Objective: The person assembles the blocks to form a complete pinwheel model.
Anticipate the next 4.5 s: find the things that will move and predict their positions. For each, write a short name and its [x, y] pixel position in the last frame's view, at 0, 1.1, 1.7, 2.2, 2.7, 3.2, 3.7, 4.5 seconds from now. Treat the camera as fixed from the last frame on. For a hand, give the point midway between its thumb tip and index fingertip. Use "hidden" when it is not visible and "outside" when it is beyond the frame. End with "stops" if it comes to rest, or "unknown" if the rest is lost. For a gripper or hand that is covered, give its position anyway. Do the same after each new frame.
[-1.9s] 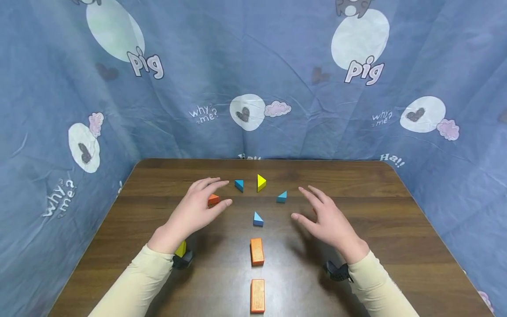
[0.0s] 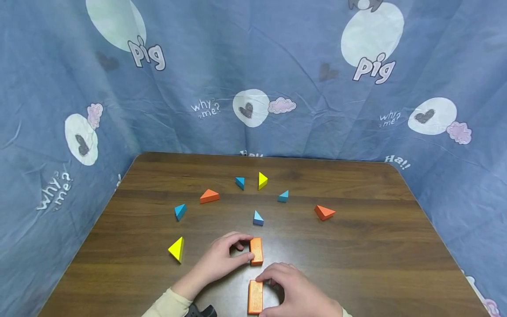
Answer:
orange rectangular block: [255, 297] [257, 285] [257, 280] stops
left hand: [247, 244] [248, 244] [248, 244] [248, 244] [247, 248] [248, 257] stops
right hand: [250, 295] [251, 283] [252, 280] [253, 274] stops

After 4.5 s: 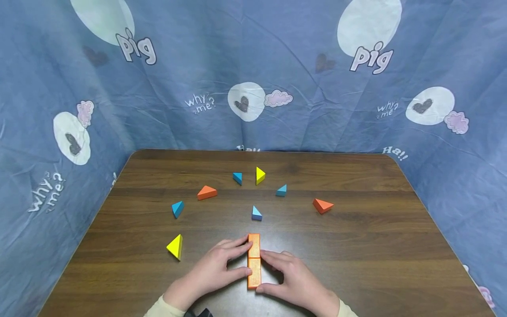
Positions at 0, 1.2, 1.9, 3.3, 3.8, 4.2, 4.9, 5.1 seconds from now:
small light blue triangular block: [256, 214] [256, 214] [256, 214] [259, 221] [256, 228] [254, 229] stops
right hand: [250, 269] [250, 268] [262, 235] [251, 220] [248, 228] [246, 230] [249, 227] [248, 225]

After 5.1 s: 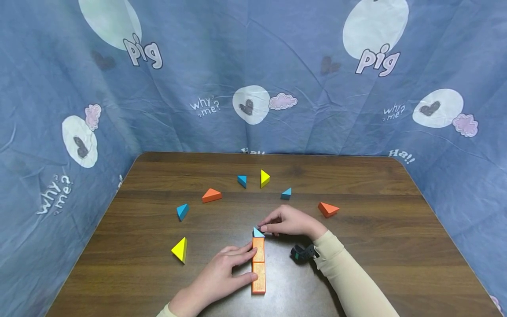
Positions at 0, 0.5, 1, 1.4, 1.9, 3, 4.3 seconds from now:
red-orange triangular block: [328, 210] [328, 210] [328, 210] [328, 210] [328, 210] [328, 210] [309, 210]
right hand: [253, 228] [252, 233] [253, 231] [270, 218] [315, 201] [327, 211] [307, 212]

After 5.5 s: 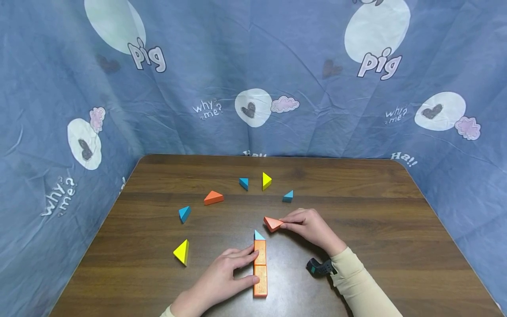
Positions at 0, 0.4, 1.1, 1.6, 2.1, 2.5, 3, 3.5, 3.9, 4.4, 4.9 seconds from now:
red-orange triangular block: [273, 224] [268, 229] [266, 232] stops
right hand: [273, 223] [269, 228] [266, 230] [266, 231] [266, 230] [266, 230] [266, 229] [273, 219] [284, 202] [288, 192] [283, 193]

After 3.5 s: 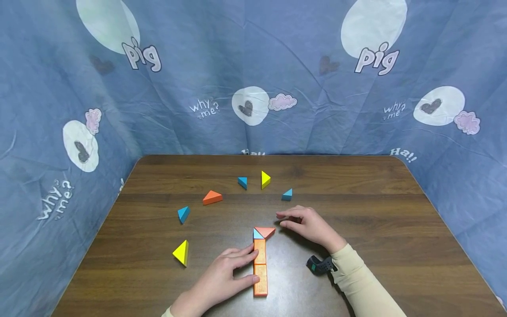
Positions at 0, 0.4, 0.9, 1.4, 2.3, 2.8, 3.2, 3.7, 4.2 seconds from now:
small teal-blue triangular block: [288, 195] [288, 195] [288, 195] [288, 196] [280, 200] [269, 209] [263, 215] [261, 220] [260, 221]
right hand: [272, 218] [283, 201] [287, 190] [282, 192] [275, 197] [264, 206] [258, 212] [255, 217] [255, 218]

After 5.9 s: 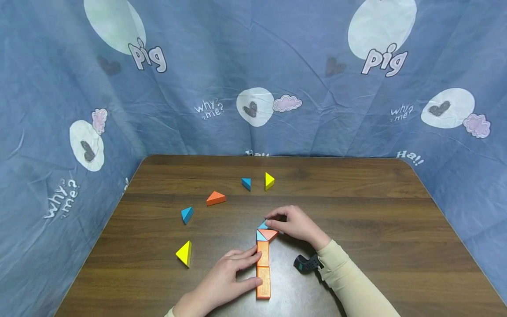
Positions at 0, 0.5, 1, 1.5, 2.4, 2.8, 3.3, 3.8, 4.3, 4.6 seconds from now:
yellow triangular block: [269, 180] [269, 180] [269, 180] [269, 180] [269, 181] [268, 181] [267, 187] [267, 189] [266, 193] [264, 198]
right hand: [258, 220] [260, 216] [269, 204] [273, 184] [261, 177] [260, 179] [261, 183] [262, 186] [261, 190] [258, 194]

